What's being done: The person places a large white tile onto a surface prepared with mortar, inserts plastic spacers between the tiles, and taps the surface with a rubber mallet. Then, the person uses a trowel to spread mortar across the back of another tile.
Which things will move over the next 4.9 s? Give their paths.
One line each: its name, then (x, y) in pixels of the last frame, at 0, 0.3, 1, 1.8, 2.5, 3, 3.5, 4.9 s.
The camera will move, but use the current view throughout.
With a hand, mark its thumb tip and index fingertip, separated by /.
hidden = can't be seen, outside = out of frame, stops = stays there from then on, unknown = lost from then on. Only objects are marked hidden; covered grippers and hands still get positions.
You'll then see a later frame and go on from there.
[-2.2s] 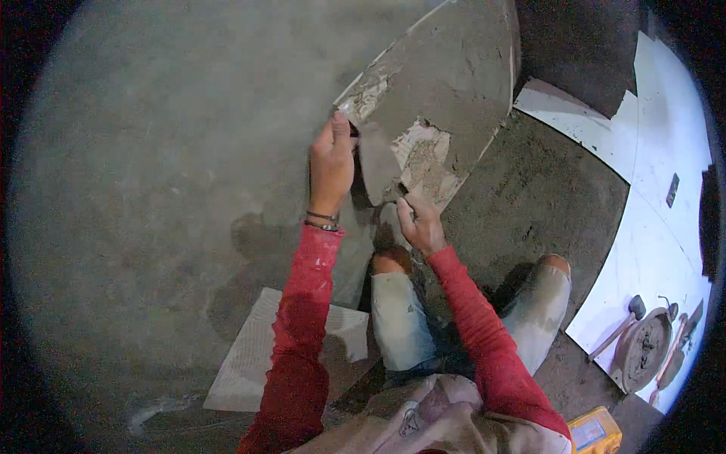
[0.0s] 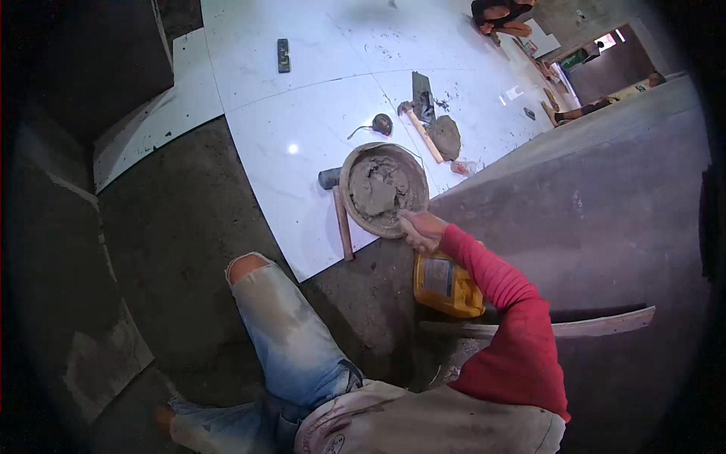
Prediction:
large mortar-coated tile: hidden hidden (56, 292) (63, 381) hidden hidden hidden hidden
wooden-handled trowel: (391, 207) (392, 225) (409, 222) (159, 300) (171, 382) (126, 368) (144, 374) (180, 420)
right hand: (400, 217)/(404, 233) (394, 223)/(387, 243) (410, 226)/(396, 246) (178, 314)/(182, 329) (170, 388)/(171, 380) (138, 376)/(143, 374) (160, 389)/(160, 387) (178, 418)/(185, 420)

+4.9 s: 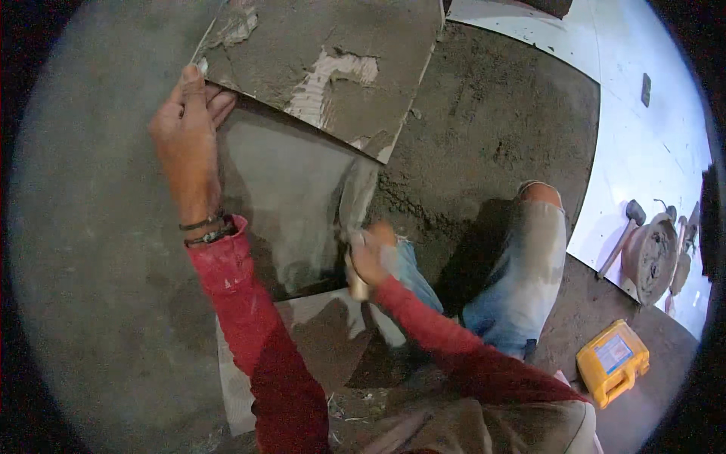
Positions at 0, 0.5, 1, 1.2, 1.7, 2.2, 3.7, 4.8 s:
large mortar-coated tile: (329, 51) (344, 48) (344, 49) (359, 44) (350, 33) (369, 19) (391, 17) (385, 10)
wooden-handled trowel: (354, 216) (377, 179) (376, 195) (406, 168) (354, 162) (361, 189) (409, 153) (308, 63)
left hand: (202, 60)/(222, 68) (206, 51)/(224, 59) (204, 54)/(219, 60) (215, 45)/(230, 52) (211, 52)/(233, 59) (222, 50)/(243, 64) (221, 43)/(240, 53) (230, 40)/(254, 49)
right hand: (359, 212)/(357, 221) (395, 183)/(393, 199) (374, 207)/(377, 210) (409, 175)/(405, 185) (356, 178)/(350, 189) (349, 196)/(351, 198) (396, 173)/(392, 170) (332, 105)/(344, 104)

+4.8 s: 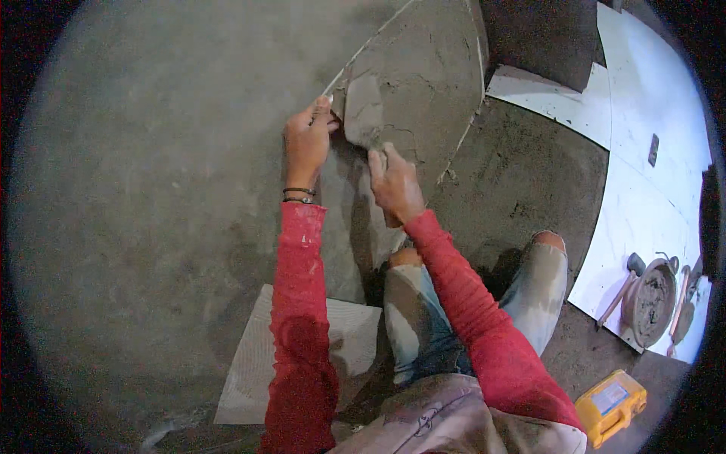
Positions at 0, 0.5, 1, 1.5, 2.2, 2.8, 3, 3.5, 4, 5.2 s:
large mortar-coated tile: (420, 96) (416, 75) (420, 87) (420, 121) (424, 107) (431, 101) (420, 95) (432, 91) (422, 88) (395, 87)
wooden-handled trowel: (366, 125) (365, 99) (386, 119) (465, 210) (457, 214) (661, 341) (653, 339) (637, 321) (634, 328) (467, 125)
left hand: (324, 97)/(333, 107) (330, 93)/(331, 97) (332, 99)/(338, 107) (342, 89)/(342, 95) (324, 92)/(330, 96) (278, 127)/(281, 111) (277, 115)/(269, 109) (290, 107)/(280, 100) (283, 119)/(284, 118) (259, 135)/(248, 137)
right hand: (379, 156)/(385, 158) (396, 119)/(403, 114) (392, 148)/(398, 149) (452, 232)/(453, 230) (451, 257)/(459, 246) (663, 350)/(665, 357) (658, 348)/(660, 353) (636, 337)/(630, 349) (622, 338)/(618, 341) (464, 136)/(472, 136)

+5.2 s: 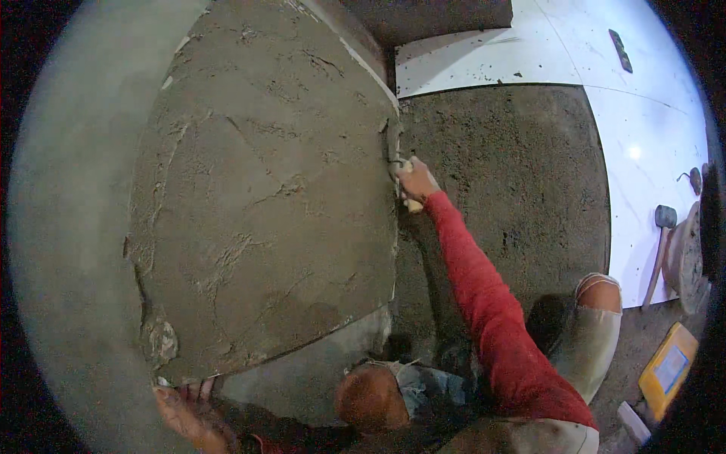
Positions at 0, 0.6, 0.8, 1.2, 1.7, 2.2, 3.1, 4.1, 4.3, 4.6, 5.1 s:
large mortar-coated tile: (267, 187) (262, 184) (271, 181) (268, 172) (250, 192) (239, 208) (247, 205) (254, 186) (240, 212) (249, 194) (247, 214)
wooden-handled trowel: (394, 153) (382, 135) (401, 146) (385, 113) (264, 43) (196, 127) (353, 94) (323, 36) (324, 95) (327, 43) (224, 165)
left hand: (158, 387)/(157, 373) (149, 388)/(156, 381) (152, 392)/(160, 384) (161, 389)/(163, 378) (173, 370)/(189, 359) (179, 364)/(207, 359) (175, 379)/(205, 367) (173, 380)/(204, 368) (169, 388)/(201, 378) (172, 379)/(205, 369) (173, 379)/(206, 371)
right hand: (396, 172)/(407, 162) (386, 158)/(397, 153) (404, 168)/(413, 164) (379, 140)/(387, 128) (280, 82)/(303, 59) (259, 145)/(258, 106) (361, 123)/(364, 112) (331, 73)/(343, 61) (342, 118)/(350, 102) (331, 74)/(342, 65) (270, 215)/(271, 182)

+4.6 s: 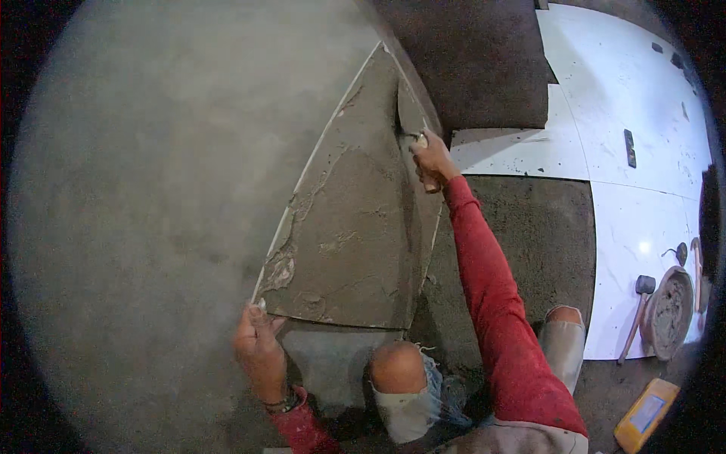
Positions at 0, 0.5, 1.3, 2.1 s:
large mortar-coated tile: (363, 204) (363, 214) (362, 230) (357, 231)
wooden-handled trowel: (412, 123) (347, 183) (325, 297) (395, 244)
left hand: (251, 306)/(271, 313) (253, 305)/(273, 314) (250, 306)/(277, 299) (234, 312)/(250, 304)
right hand: (410, 146)/(417, 141) (365, 222)/(373, 203) (354, 318)/(357, 308) (403, 270)/(409, 270)

